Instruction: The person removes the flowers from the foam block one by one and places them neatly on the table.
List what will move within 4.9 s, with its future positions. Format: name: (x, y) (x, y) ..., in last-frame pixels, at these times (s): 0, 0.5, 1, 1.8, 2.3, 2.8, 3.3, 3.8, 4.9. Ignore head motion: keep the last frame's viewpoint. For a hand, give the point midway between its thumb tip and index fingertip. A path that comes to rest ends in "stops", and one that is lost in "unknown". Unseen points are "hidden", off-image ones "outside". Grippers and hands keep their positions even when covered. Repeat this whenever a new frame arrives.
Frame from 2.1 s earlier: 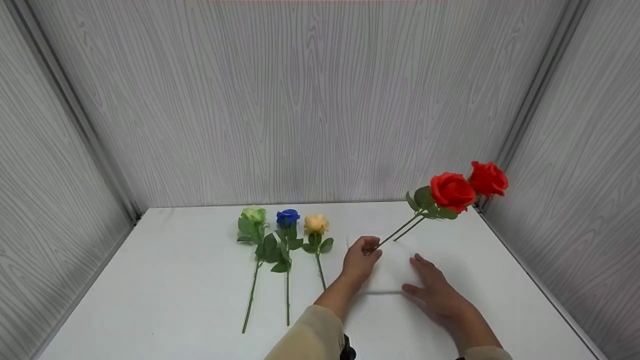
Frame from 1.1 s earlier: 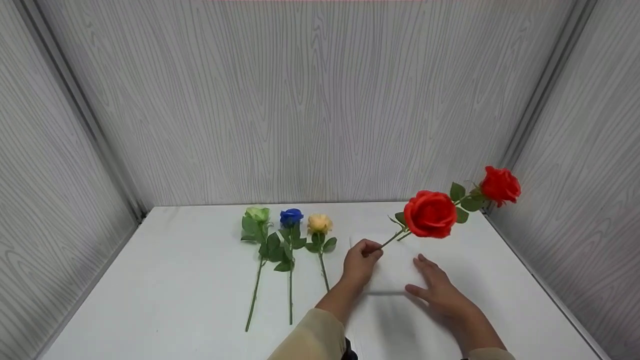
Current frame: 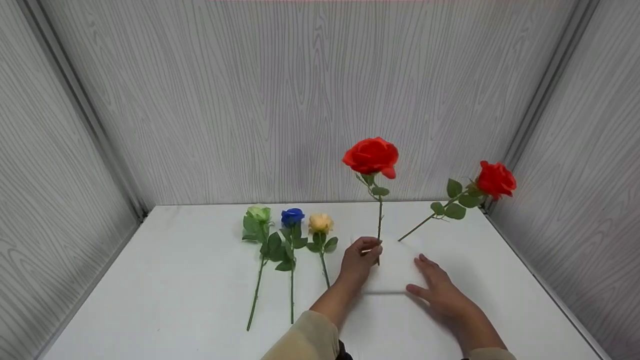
red rose with few leaves: (380, 197) (365, 193) (363, 197) (351, 203) (345, 208) (338, 209) (337, 208) (325, 206) (300, 209)
left hand: (377, 240) (371, 243) (367, 245) (352, 244) (344, 246) (337, 247) (334, 245) (322, 243) (296, 246)

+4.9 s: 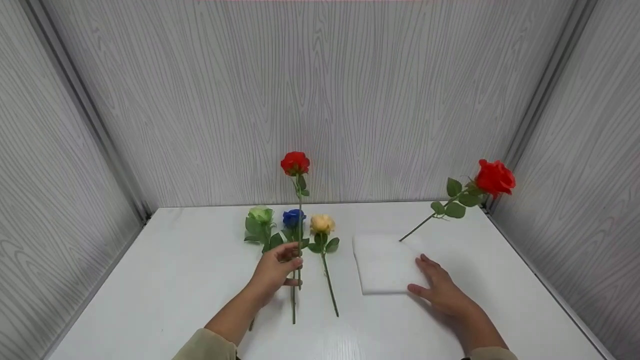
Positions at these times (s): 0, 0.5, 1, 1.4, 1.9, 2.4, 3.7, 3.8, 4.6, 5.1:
red rose with few leaves: (301, 210) (288, 213) (269, 219) (258, 225) (244, 232) (233, 237) (222, 256) stops
left hand: (297, 247) (286, 250) (266, 256) (257, 261) (242, 266) (229, 271) (211, 285) (211, 286) (211, 288) (212, 277)

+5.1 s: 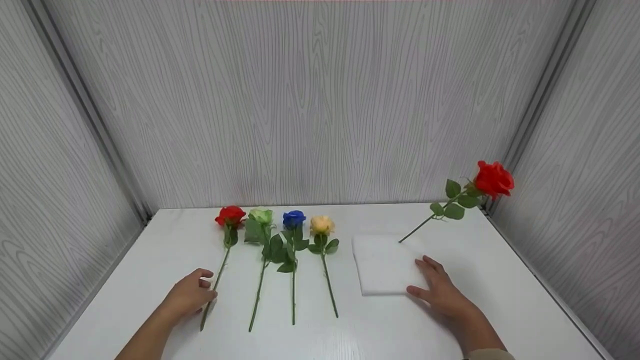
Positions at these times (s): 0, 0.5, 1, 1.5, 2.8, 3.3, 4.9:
red rose with many leaves: (451, 201) (451, 201) (451, 201) (451, 201) (451, 201) (451, 201) (439, 215)
left hand: (212, 278) (241, 250) (292, 243) (331, 246) (382, 242) (394, 241) (406, 233)

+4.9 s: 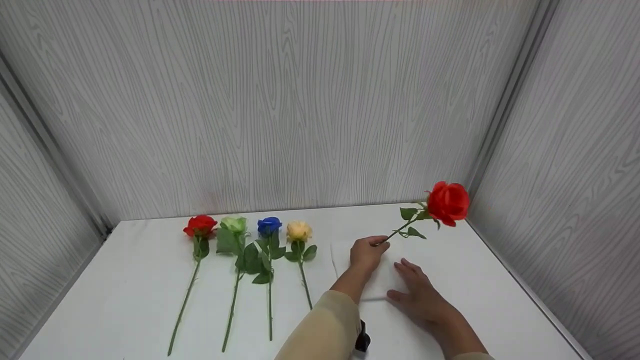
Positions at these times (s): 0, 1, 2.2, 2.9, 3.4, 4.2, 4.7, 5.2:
red rose with many leaves: (416, 217) (339, 245) (330, 195) (341, 191) (336, 195) (321, 200) (310, 206) (297, 211)
left hand: (384, 236) (376, 234) (364, 233) (358, 234) (346, 236) (322, 238) (310, 243) (294, 248)

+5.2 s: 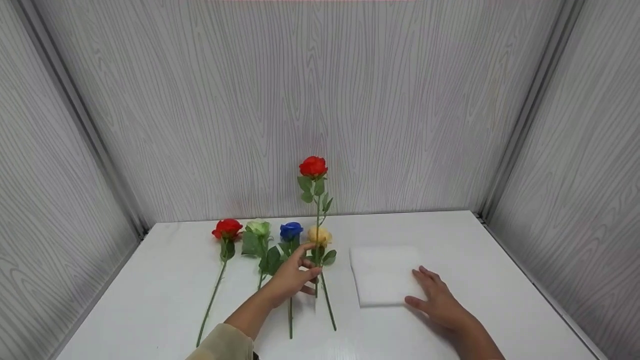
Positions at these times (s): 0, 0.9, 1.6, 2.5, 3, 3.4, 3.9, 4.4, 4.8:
red rose with many leaves: (318, 216) (289, 229) (267, 235) (235, 249) (211, 254) (193, 262) (184, 276) (185, 273) (189, 272)
left hand: (315, 251) (286, 263) (263, 270) (229, 283) (206, 287) (188, 292) (176, 302) stops

